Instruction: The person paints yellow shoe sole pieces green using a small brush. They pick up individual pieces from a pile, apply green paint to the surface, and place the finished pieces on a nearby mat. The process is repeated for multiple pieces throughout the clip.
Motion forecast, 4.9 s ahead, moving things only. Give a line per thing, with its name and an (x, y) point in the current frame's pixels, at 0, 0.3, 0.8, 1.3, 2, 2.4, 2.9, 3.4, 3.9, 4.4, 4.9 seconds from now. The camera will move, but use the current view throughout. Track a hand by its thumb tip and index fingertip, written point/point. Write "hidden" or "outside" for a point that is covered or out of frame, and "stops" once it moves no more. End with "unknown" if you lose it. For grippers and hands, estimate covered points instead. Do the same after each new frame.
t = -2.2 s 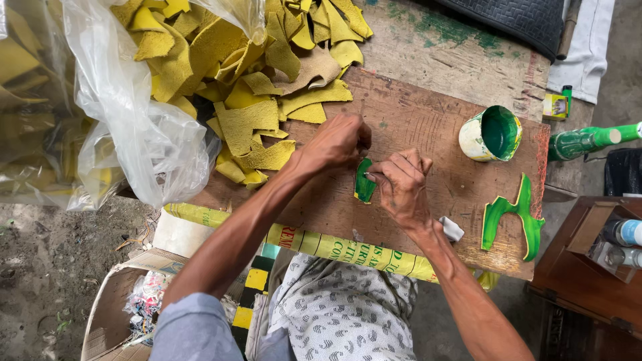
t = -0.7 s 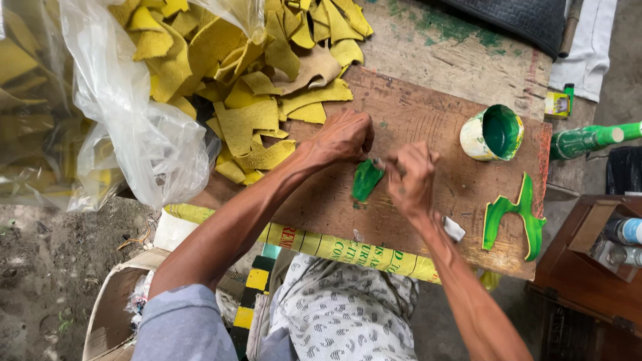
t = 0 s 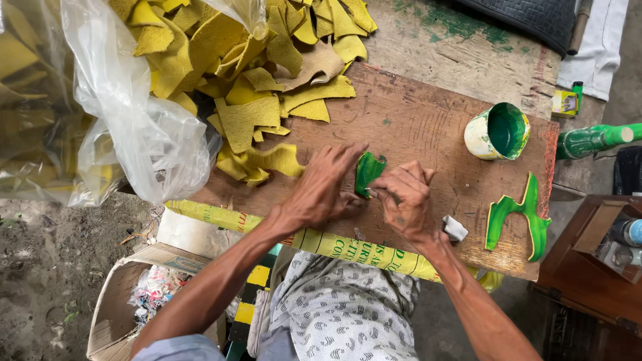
small green-painted sole piece: (368, 172) (367, 167) (373, 173) (369, 171) (386, 184) (551, 183) (556, 171) stops
jagged yellow sole piece with green paint: (278, 158) (278, 158) (278, 158) (278, 158) (278, 158) (278, 158) (278, 158) (278, 158) (319, 154) (367, 185) (366, 184)
small green paint dauber: (370, 191) (376, 172) (385, 144) (370, 186) (490, 246) (553, 250) (545, 263) (555, 235) (535, 210) (448, 204) (382, 166)
left hand: (355, 198)/(364, 142) (352, 192)/(363, 132) (357, 193)/(356, 132) (360, 155)/(362, 152) (364, 203)/(405, 158) (528, 195)/(584, 155) (534, 168)/(590, 143) (367, 42)/(353, 21) (315, 158)/(319, 145) (362, 185)/(368, 163) (356, 203)/(370, 158)
right hand: (371, 189)/(372, 189) (367, 185)/(365, 184) (388, 140)/(391, 147) (370, 183)/(370, 186) (492, 247)/(499, 246) (555, 250)/(561, 249) (547, 264)/(552, 264) (559, 235)/(562, 235) (538, 212)/(545, 212) (449, 204)/(454, 201) (387, 164)/(387, 161)

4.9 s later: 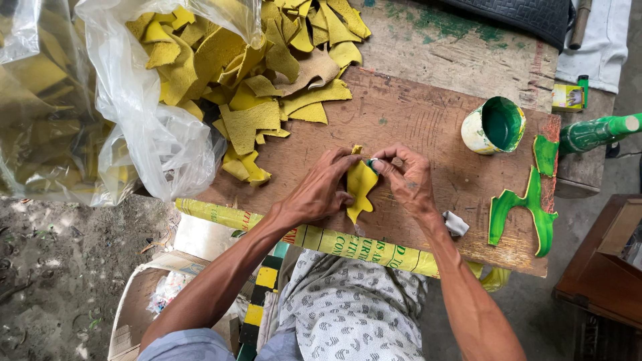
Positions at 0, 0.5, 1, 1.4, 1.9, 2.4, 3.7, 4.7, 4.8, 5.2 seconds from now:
small green paint dauber: (372, 164) (382, 162) (516, 126) (491, 135) (485, 138) (500, 129) (367, 185) (371, 174) stops
left hand: (349, 201)/(360, 158) (353, 205)/(362, 180) (351, 217)/(370, 182) (350, 221)/(375, 180) (353, 221)/(374, 181) (355, 220)/(364, 164) (361, 231)/(350, 153) (357, 233)/(348, 150) (357, 232)/(353, 153) (355, 228)/(350, 153)
right hand: (376, 162)/(377, 159) (384, 164)/(386, 159) (518, 125)/(523, 122) (490, 138)/(495, 135) (486, 142)/(488, 135) (502, 124)/(504, 134) (371, 180)/(369, 187) (373, 173)/(378, 170) (376, 174)/(379, 171) (372, 169)/(377, 171)

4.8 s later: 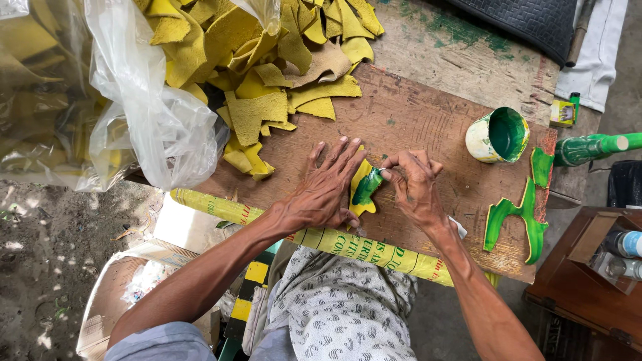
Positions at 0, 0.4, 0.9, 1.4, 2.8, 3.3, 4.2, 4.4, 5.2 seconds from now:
jagged yellow sole piece with green paint: (364, 186) (363, 186) (360, 184) (358, 185) (360, 181) (356, 182) (358, 172) (361, 176) (362, 164)
small green paint dauber: (378, 173) (377, 171) hidden hidden (359, 144) (371, 167) (353, 185) (349, 210) (369, 200)
left hand: (358, 229)/(360, 149) (356, 225)/(356, 149) (355, 229)/(353, 144) (355, 231)/(352, 141) (353, 228)/(345, 223) (353, 227)/(346, 220) (353, 147)/(370, 129) (352, 147)/(368, 129) (353, 134)/(369, 114)
right hand: (381, 172)/(384, 169) (376, 167)/(381, 169) (368, 162)/(367, 172) (363, 161)/(364, 169) (361, 131)/(366, 143) (378, 154)/(380, 164) (351, 184)/(356, 186) (350, 205)/(352, 209) (378, 189)/(371, 195)

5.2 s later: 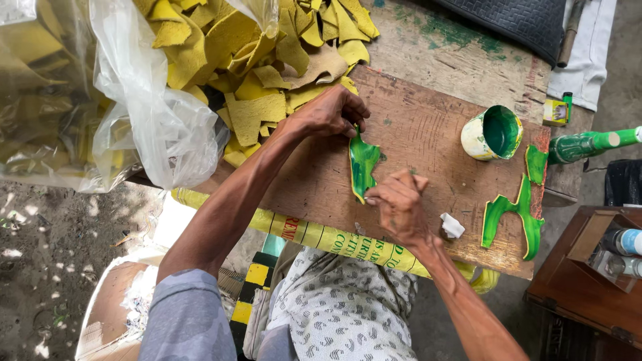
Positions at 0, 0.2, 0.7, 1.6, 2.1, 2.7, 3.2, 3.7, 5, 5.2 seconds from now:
jagged yellow sole piece with green paint: (362, 163) (365, 162) (367, 162) (367, 165) (369, 167) (379, 160) (372, 166) (381, 153) (381, 143) (391, 129)
small green paint dauber: (369, 199) (375, 179) (379, 189) (376, 182) (386, 168) (380, 180) (373, 146) (384, 122) (376, 150) (396, 132)
yellow printed woven sack: (324, 238) (324, 238) (324, 238) (324, 238) (324, 238) (324, 238) (324, 238) (327, 248) (311, 289) (313, 284)
left hand: (353, 134)/(368, 114) (352, 135)/(368, 115) (352, 133)/(369, 114) (352, 137)/(368, 120) (352, 138)/(368, 121) (331, 212)/(327, 193) (244, 216)/(256, 214) (256, 225)/(270, 221) (219, 316)/(215, 297) (223, 307)/(218, 294)
right hand: (377, 188)/(371, 194) (378, 176)/(377, 180) (384, 182)/(383, 185) (379, 179)/(375, 185) (391, 166)/(386, 169) (381, 179)/(383, 177) (376, 144)/(377, 147) (384, 118)/(388, 120) (378, 148)/(380, 150) (393, 129)/(396, 133)

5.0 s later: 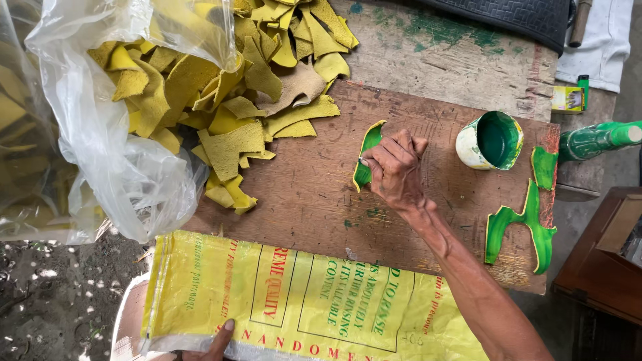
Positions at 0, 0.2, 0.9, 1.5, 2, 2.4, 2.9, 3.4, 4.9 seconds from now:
jagged yellow sole piece with green paint: (368, 152) (378, 136) (380, 142) (369, 146) (366, 151) (373, 151) (367, 141) (627, 78) (559, 118)
small green paint dauber: (363, 160) (383, 139) (404, 139) (379, 146) (367, 135) (365, 199) (371, 232) (469, 239) (476, 214)
beige leather piece: (300, 85) (300, 85) (300, 85) (300, 85) (300, 85) (300, 85) (300, 85) (300, 85) (327, 86)
left hand: (232, 328)/(228, 308) (233, 321)/(229, 308) (391, 115)/(416, 116) (369, 113)/(384, 101) (368, 115)/(384, 102) (367, 116)/(385, 108) (363, 105)/(380, 95) (572, 50)/(587, 51) (309, 72)/(313, 84)
right hand: (365, 158)/(368, 161) (379, 137)/(383, 140) (404, 139)/(409, 138) (380, 146)/(381, 149) (368, 126)/(369, 135) (379, 187)/(372, 195) (376, 236)/(377, 234) (471, 244)/(480, 241) (480, 220)/(483, 218)

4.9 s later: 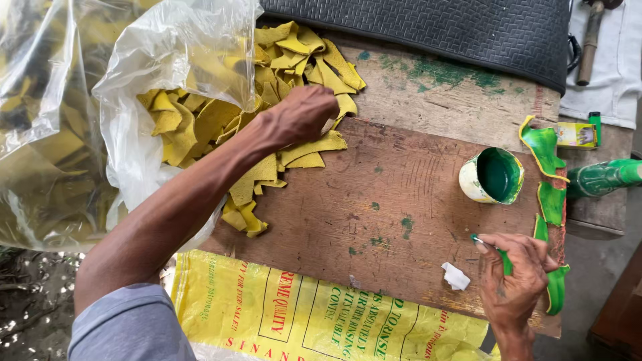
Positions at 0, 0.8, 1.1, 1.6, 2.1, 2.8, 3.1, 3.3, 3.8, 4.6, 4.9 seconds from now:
small green paint dauber: (475, 239) (466, 230) (473, 232) (478, 225) (460, 222) (462, 223) (456, 225) (412, 220) (399, 228) stops
beige leather piece: (327, 123) (303, 85) (292, 67) (160, 68) (4, 70) stops
pointed yellow sole piece: hidden hidden hidden hidden hidden (343, 99) (380, 206) (374, 213) (380, 213) (383, 208) (385, 204)
left hand: (311, 112)/(315, 122) (320, 122)/(315, 119) (258, 36)/(266, 18) unknown
right hand: (480, 244)/(483, 242) (472, 237)/(475, 232) (478, 238)/(481, 236) (484, 226)/(487, 228) (467, 226)/(469, 223) (465, 227)/(469, 229) (457, 225)/(461, 220) (423, 225)/(425, 222) (406, 229)/(407, 224) stops

